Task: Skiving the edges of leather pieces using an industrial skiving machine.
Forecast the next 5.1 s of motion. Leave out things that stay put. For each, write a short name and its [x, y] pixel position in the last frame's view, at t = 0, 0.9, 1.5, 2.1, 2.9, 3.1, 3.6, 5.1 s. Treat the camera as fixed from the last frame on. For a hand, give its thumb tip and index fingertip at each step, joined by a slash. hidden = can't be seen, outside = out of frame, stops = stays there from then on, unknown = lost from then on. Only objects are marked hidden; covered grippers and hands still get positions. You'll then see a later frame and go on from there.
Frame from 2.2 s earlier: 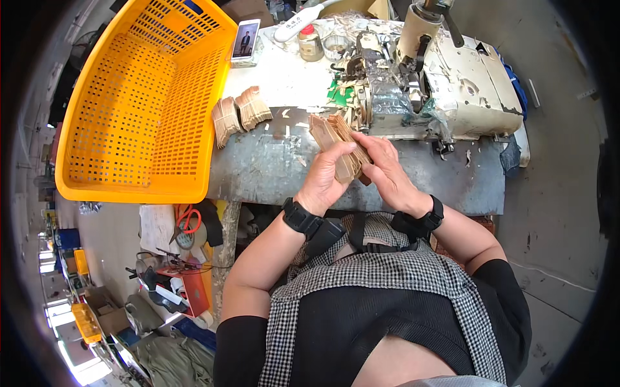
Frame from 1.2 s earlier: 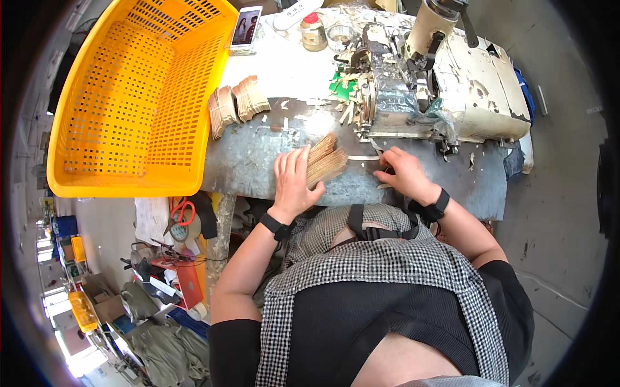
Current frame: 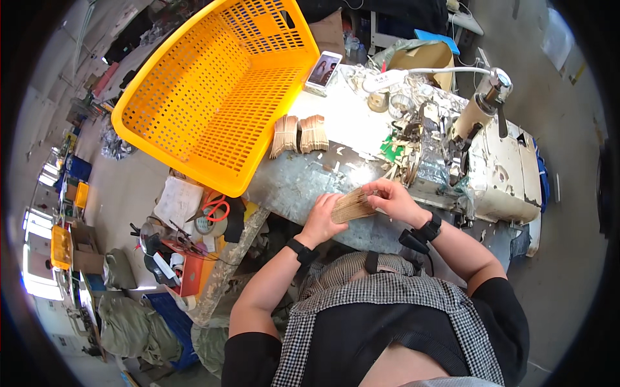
stack of tan leather pieces: [353, 205] [333, 191] [308, 213] [285, 195] [277, 199] [275, 198] [276, 199] hidden
white rubber band: hidden [344, 203] [338, 191] [305, 202] [281, 204] [282, 208] [287, 217] hidden
left hand: [344, 223]/[341, 194] [332, 204]/[329, 187] [285, 216]/[307, 206] [296, 260]/[305, 246] [310, 272]/[297, 244] [316, 270]/[296, 234] [317, 270]/[303, 255] [232, 326]/[238, 329]
right hand: [370, 200]/[363, 192] [366, 217]/[352, 198] [330, 207]/[305, 188] [294, 224]/[282, 173] [286, 221]/[271, 207] [284, 222]/[271, 207] [290, 228]/[275, 209] [343, 247]/[332, 229]

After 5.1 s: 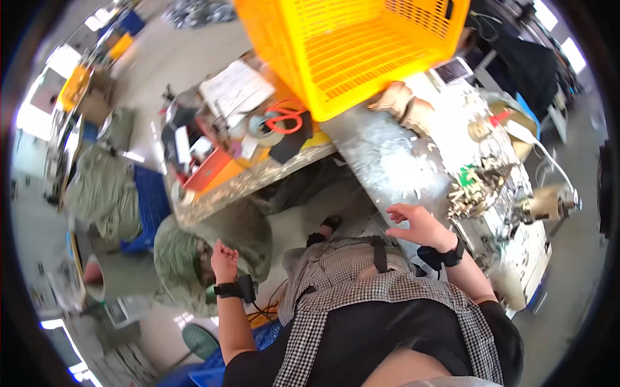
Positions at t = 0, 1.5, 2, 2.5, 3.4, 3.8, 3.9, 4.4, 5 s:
bundle of brown leather pieces: [391, 99] [401, 111] [412, 216] [398, 219] [344, 180] [351, 170] [358, 169] [408, 177] [442, 214]
white rubber band: hidden hidden hidden [379, 216] [328, 186] [333, 180] [340, 180] [389, 186] [419, 216]
left hand: [215, 239]/[219, 245] [388, 112]/[389, 98] [391, 211]/[403, 194] [375, 215]/[386, 200] [322, 186]/[334, 169] [327, 177]/[341, 163] [333, 175]/[348, 163] [387, 181]/[396, 182] [419, 211]/[422, 210]
right hand: [392, 233]/[391, 210] [406, 289]/[429, 280] [407, 288]/[429, 277] [418, 276]/[444, 263] [381, 207]/[385, 198] [402, 200]/[407, 194] [427, 197]/[435, 192] [392, 203]/[403, 195] [426, 232]/[426, 227]

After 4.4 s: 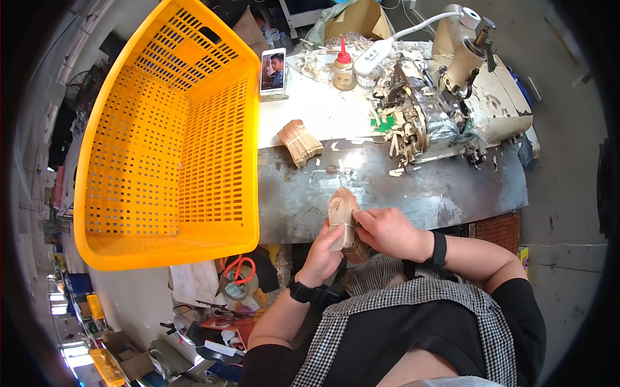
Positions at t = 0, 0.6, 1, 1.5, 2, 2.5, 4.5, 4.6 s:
bundle of brown leather pieces: [344, 223] [386, 213] [419, 208] [409, 195] [437, 170] [438, 176] [408, 192] [402, 191]
white rubber band: [344, 225] [387, 215] [422, 209] [413, 194] [425, 186] [437, 178] hidden hidden
left hand: [339, 226]/[345, 209] [383, 213]/[384, 199] [418, 208]/[414, 197] [419, 190]/[415, 183] [433, 175]/[429, 161] [435, 178]/[432, 165] [407, 201]/[404, 187] [403, 200]/[400, 185]
right hand: [360, 233]/[359, 219] [405, 219]/[401, 216] [446, 215]/[444, 211] [556, 225]/[560, 201] [450, 189]/[454, 182] [451, 192]/[451, 185] [465, 177]/[471, 183] [463, 178]/[469, 182]

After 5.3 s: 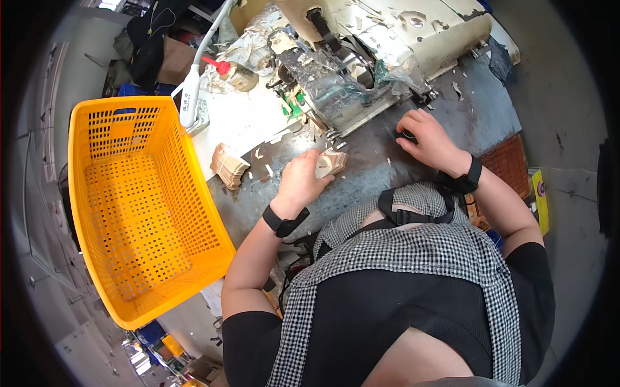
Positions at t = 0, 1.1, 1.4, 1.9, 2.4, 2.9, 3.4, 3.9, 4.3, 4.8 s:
bundle of brown leather pieces: [329, 164] [362, 120] [363, 138] [347, 175] [353, 159] [362, 120] [369, 133] [358, 125] [372, 137] [361, 126]
left hand: [330, 178]/[319, 157] [337, 126]/[323, 94] [350, 112]/[331, 92] [329, 151]/[317, 139] [334, 135]/[321, 124] [294, 88]/[293, 76] [280, 75]/[277, 70] [315, 120]/[311, 97] [346, 130]/[356, 113] [339, 118]/[348, 101]
right hand: [402, 141]/[403, 132] [376, 147]/[381, 114] [370, 161]/[367, 122] [365, 68]/[359, 64] [396, 117]/[380, 79] [379, 145]/[373, 105] [384, 156]/[382, 119] [370, 141]/[368, 112] [371, 138]/[369, 114] [365, 133]/[369, 110]

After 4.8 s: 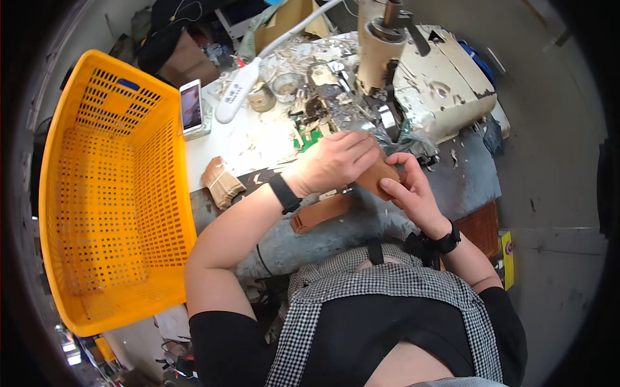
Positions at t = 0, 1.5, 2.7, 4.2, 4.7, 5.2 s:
bundle of brown leather pieces: [379, 175] [397, 150] [397, 152] stops
left hand: [360, 163]/[374, 149] [366, 158]/[380, 143] [359, 161]/[382, 144] [360, 159]/[385, 140] [365, 158]/[383, 143] [353, 166]/[381, 146]
right hand: [382, 182]/[387, 161] [399, 165]/[404, 153] [398, 168]/[405, 157] [403, 166]/[416, 157] [405, 167]/[416, 159] [399, 169]/[403, 162]

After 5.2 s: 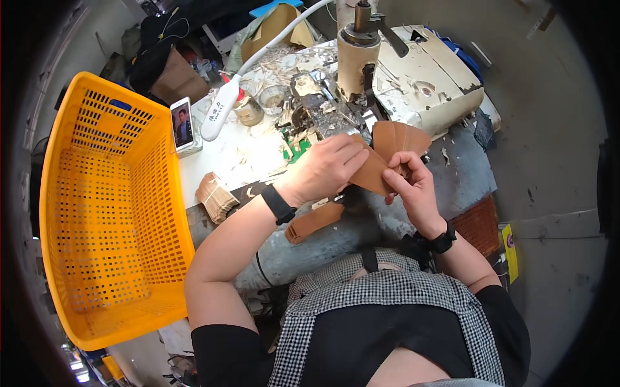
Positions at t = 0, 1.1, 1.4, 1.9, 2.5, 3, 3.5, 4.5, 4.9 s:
bundle of brown leather pieces: [389, 155] [394, 149] [395, 148] [393, 149] [394, 147] [394, 147] [395, 146] [409, 217] [402, 209]
left hand: [342, 173]/[368, 151] [353, 167]/[369, 145] [353, 166]/[370, 142] [350, 164]/[367, 146] [346, 162]/[364, 143] [344, 160]/[359, 147] [349, 155]/[359, 144] [386, 217]/[396, 205] [386, 219]/[396, 198]
right hand: [387, 172]/[391, 164] [394, 164]/[402, 159] [395, 163]/[403, 159] [394, 163]/[404, 160] [392, 163]/[402, 161] [393, 163]/[403, 162] [391, 163]/[401, 162] [405, 229]/[408, 204] [409, 219]/[407, 197]

